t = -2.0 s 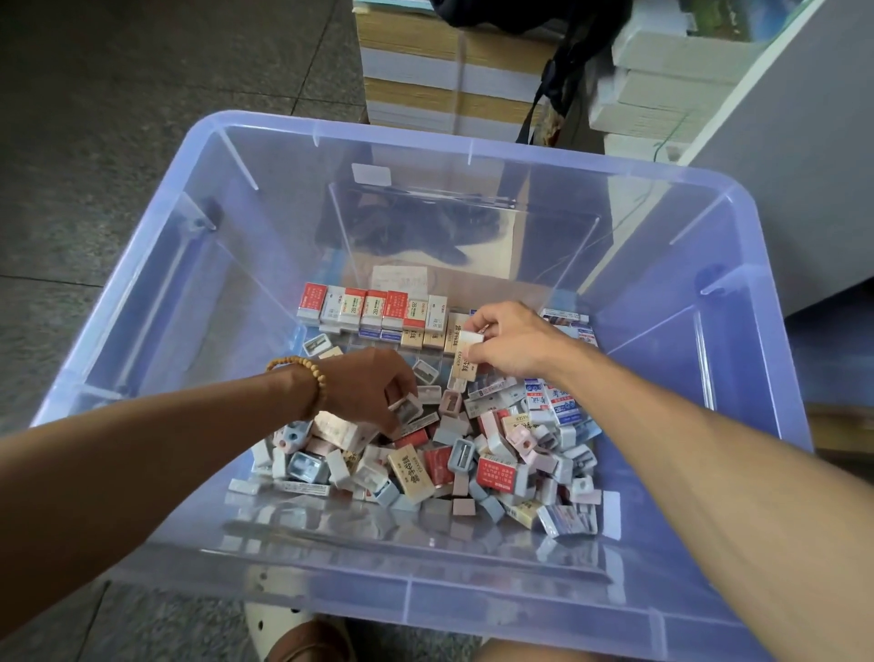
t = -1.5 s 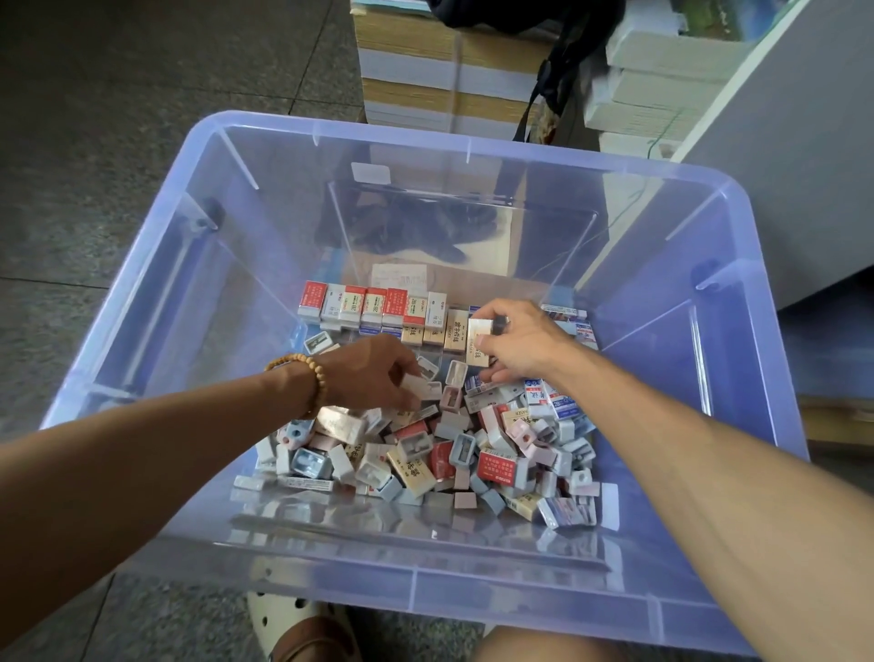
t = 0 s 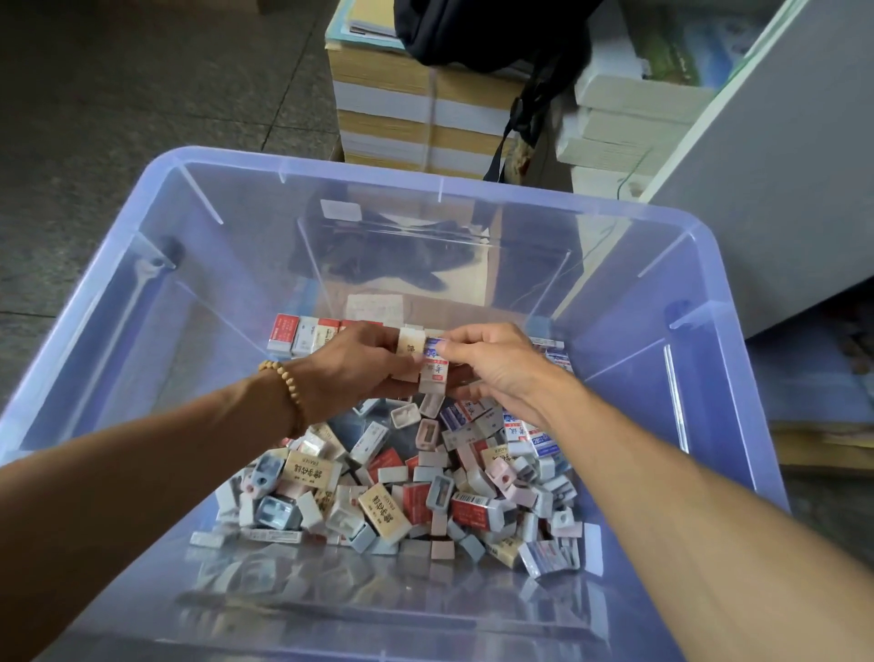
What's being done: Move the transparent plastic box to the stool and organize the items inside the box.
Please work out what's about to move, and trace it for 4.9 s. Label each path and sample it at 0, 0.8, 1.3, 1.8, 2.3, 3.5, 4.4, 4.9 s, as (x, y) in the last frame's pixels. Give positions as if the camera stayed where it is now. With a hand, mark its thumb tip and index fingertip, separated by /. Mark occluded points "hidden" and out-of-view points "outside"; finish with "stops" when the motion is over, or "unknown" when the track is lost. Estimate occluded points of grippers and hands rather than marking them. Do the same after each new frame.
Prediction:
tan eraser with white tip: (408, 352) (456, 350) stops
blue and white sleeved eraser: (434, 364) (466, 336) (468, 340) (411, 340) (293, 325) stops
left hand: (422, 363)/(427, 360) (414, 360)/(422, 336) (405, 346)/(409, 332) (357, 407)/(352, 392) (258, 437)/(259, 415) (251, 396)/(263, 386) (411, 501)/(442, 442) (421, 504)/(445, 448)
right hand: (433, 351)/(431, 348) (448, 339)/(462, 351) (451, 351)/(463, 356) (413, 334)/(397, 339) (286, 329)/(289, 316) (294, 335)/(301, 317) (517, 498)/(474, 426) (528, 518)/(488, 460)

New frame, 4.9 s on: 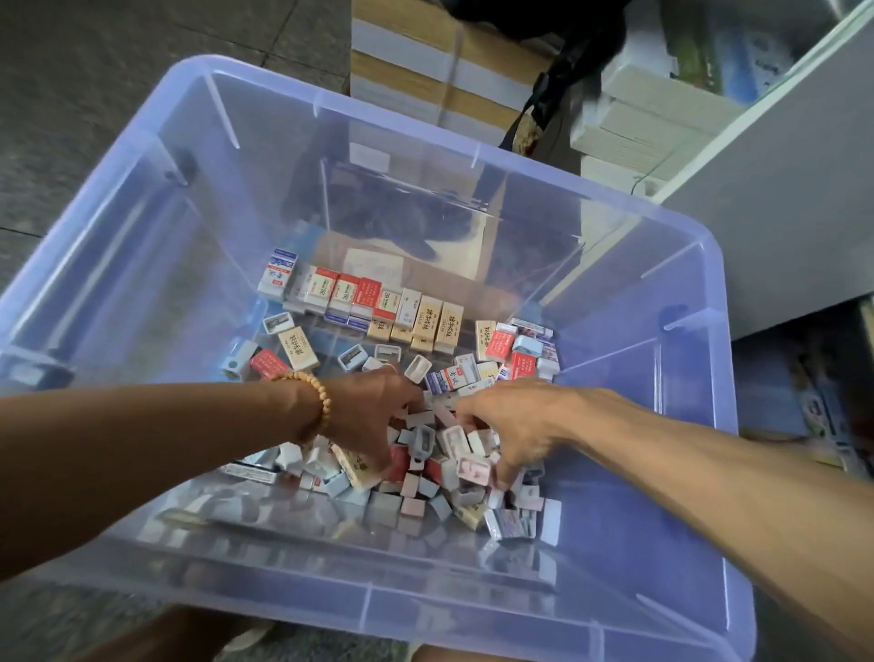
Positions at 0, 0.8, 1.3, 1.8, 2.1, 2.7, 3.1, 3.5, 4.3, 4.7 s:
blue and white sleeved eraser: hidden hidden hidden (447, 407) (419, 336) (298, 291) (294, 285) (299, 280) stops
tan sleeved eraser: hidden hidden hidden (459, 367) (451, 314) (336, 268) (339, 275) (354, 281) (321, 300) (322, 290)
red sleeved eraser: (396, 463) (396, 463) (385, 446) (368, 397) (328, 381) (284, 333) stops
left hand: (397, 468)/(424, 418) (393, 458)/(421, 430) (390, 448)/(409, 431) (374, 400)/(376, 395) (328, 379)/(333, 374) (278, 320)/(292, 326) (282, 319)/(294, 324) (283, 314)/(294, 319) (286, 329)/(283, 322) (292, 322)/(285, 317)
right hand: (498, 491)/(465, 433) (471, 422)/(452, 416) (476, 460)/(451, 423) (449, 389)/(436, 362) (421, 328)/(427, 309) (298, 276)/(320, 286) (300, 259)/(322, 286) (337, 281)/(350, 277) (330, 297)/(329, 288) (304, 303)/(322, 274)

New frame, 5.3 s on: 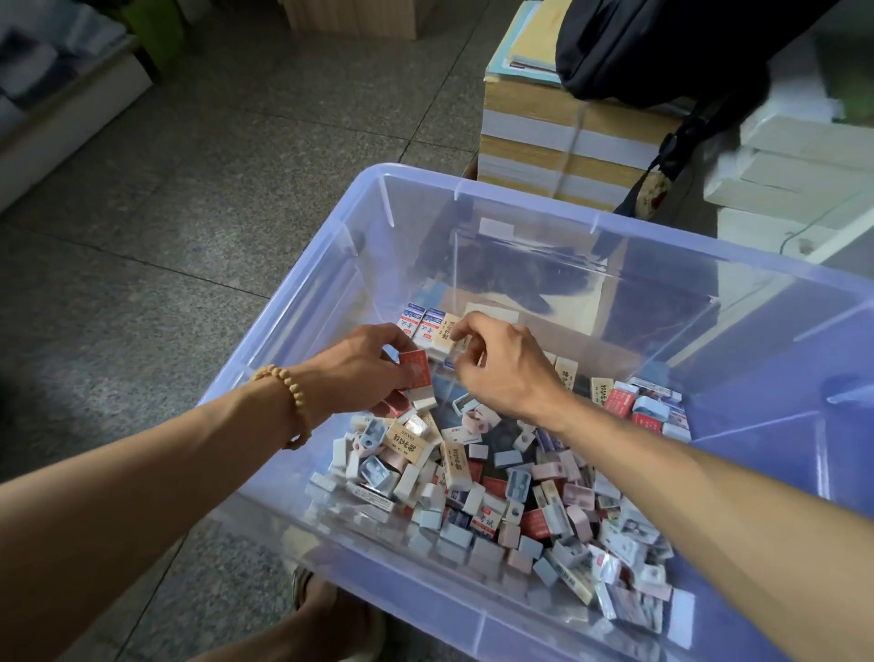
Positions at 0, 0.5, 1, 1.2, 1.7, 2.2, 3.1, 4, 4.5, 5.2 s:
red sleeved eraser: (417, 375) (450, 343) (470, 336) stops
tan sleeved eraser: (457, 465) (457, 465) (457, 465) (457, 465) (457, 465) (462, 471) (479, 465) (495, 344) (529, 357) (517, 361)
white sleeved eraser: hidden hidden hidden hidden hidden hidden hidden (515, 338) (529, 349) (550, 363)
red and white sleeved eraser: hidden hidden hidden hidden hidden hidden (428, 396) (438, 363) (448, 360) (453, 359)
tan sleeved eraser: (406, 442) (406, 442) (406, 442) (406, 442) hidden hidden (425, 424) (406, 400) (412, 400) (417, 400)
left hand: (417, 369)/(417, 362) (452, 351)/(458, 331) (439, 343)/(451, 319) (439, 352)/(452, 325) (422, 451)/(460, 401) (409, 464)/(436, 420) (430, 433)/(434, 395) (447, 385)/(437, 364) (456, 387)/(441, 369) (460, 386)/(447, 369)
right hand: (460, 352)/(451, 331) (472, 361)/(499, 337) (473, 357)/(470, 338) (471, 362)/(472, 339) (479, 457)/(488, 446) (451, 490)/(461, 433) (473, 467)/(471, 433) (490, 341)/(499, 340) (540, 357)/(537, 351) (527, 358)/(537, 368)

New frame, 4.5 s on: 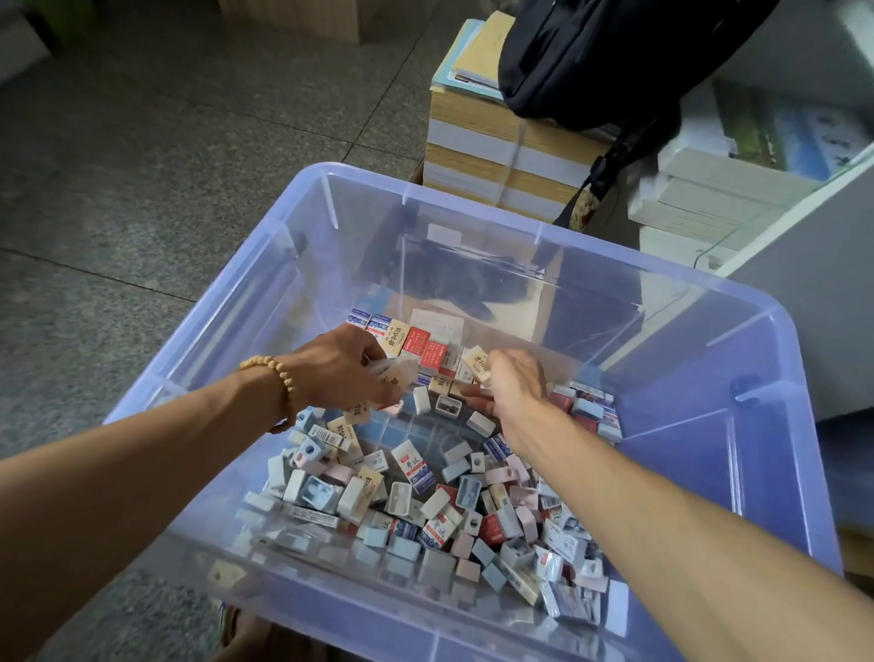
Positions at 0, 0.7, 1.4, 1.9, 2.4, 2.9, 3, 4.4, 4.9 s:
tan sleeved eraser: (477, 363) (464, 367) (454, 363) (454, 363) (454, 363) (454, 363) (454, 363) (454, 363) hidden
white sleeved eraser: (476, 355) (495, 369) (487, 369) (472, 365) stops
red and white sleeved eraser: (396, 367) (401, 366) (404, 364) (412, 370) (452, 356) (497, 362) (519, 375) stops
tan sleeved eraser: (358, 410) (363, 409) (372, 408) (389, 412) (420, 407) (423, 414) (418, 408) (435, 410) (425, 401)
tan sleeved eraser: (402, 377) (402, 377) (411, 374) (416, 379) (425, 353) (428, 360) (426, 358) (433, 363) (424, 355)
left hand: (404, 394)/(389, 376) (409, 393)/(394, 376) (414, 390)/(400, 374) (419, 394)/(414, 377) (435, 371)/(444, 375) (438, 380)/(441, 379) (436, 374)/(434, 377) (443, 381)/(438, 383) (430, 372)/(429, 371)
right hand: (486, 362)/(483, 357) (474, 364)/(483, 373) (480, 374)/(478, 369) (463, 352)/(482, 365) (454, 370)/(444, 377) (503, 375)/(497, 374) (531, 381)/(524, 387) (522, 388)/(530, 399) (462, 367)/(465, 376)

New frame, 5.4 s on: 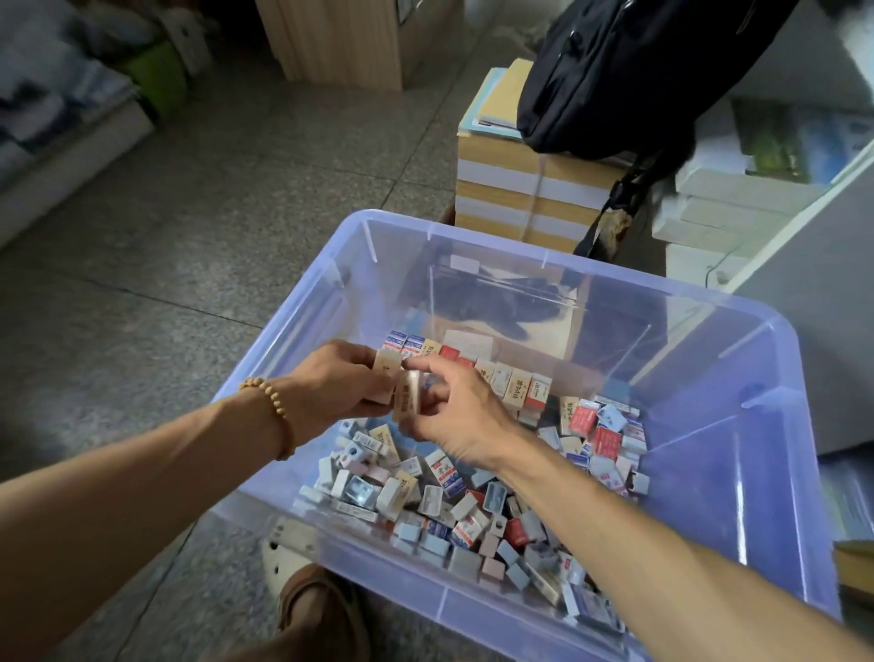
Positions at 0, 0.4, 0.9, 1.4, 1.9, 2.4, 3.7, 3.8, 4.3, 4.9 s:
tan sleeved eraser: (407, 394) (423, 348) (396, 346) (389, 343) stops
tan sleeved eraser: (386, 364) (366, 407) (371, 403) (379, 396) (414, 377) (414, 349) (407, 350) stops
left hand: (389, 388)/(396, 383) (366, 414)/(374, 416) (375, 408)/(379, 409) (384, 400)/(386, 399) (412, 373)/(417, 377) (393, 377)/(400, 404) (493, 448)/(498, 434) (486, 471)/(494, 444) (444, 511)/(469, 480) (437, 516)/(465, 493)
right hand: (404, 427)/(401, 365) (407, 373)/(426, 330) (386, 364)/(409, 334) (405, 342)/(404, 335) (408, 402)/(421, 357) (407, 360)/(427, 344) (541, 422)/(533, 401) (539, 467)/(533, 423) (535, 504)/(519, 445) (519, 497)/(520, 484)

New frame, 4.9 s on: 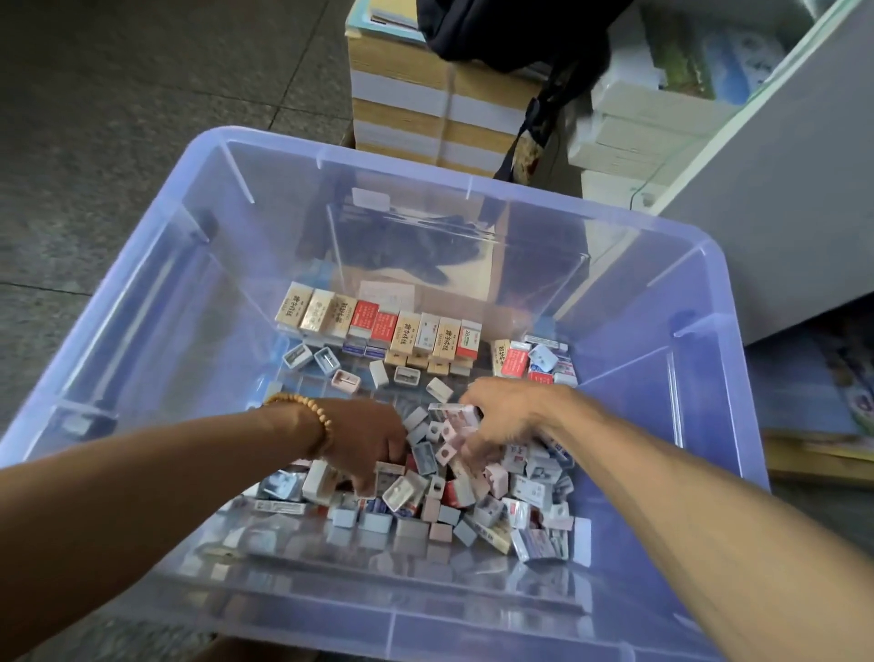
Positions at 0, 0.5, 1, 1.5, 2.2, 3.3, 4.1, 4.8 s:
blue and white sleeved eraser: (462, 416) (445, 409) (440, 406) (411, 408) (402, 408) (349, 309) (335, 315) (335, 315)
blue and white sleeved eraser: hidden (408, 401) (408, 401) (420, 415) (390, 409) (359, 317) (370, 317) (354, 316)
blue and white sleeved eraser: hidden (389, 466) (387, 452) (320, 405) (295, 424) (308, 368) (314, 360) (320, 353)
left hand: (376, 488)/(403, 457) (383, 502)/(408, 461) (382, 484)/(395, 458) (347, 452)/(329, 426) (317, 413)/(314, 409) (313, 387)/(304, 378) (323, 382)/(310, 365) (326, 378)/(314, 365)
right hand: (460, 452)/(459, 438) (447, 411)/(434, 405) (446, 410)/(434, 402) (424, 421)/(417, 394) (396, 429)/(403, 395) (338, 325)/(358, 321) (351, 333)/(383, 296) (343, 316)/(345, 326)

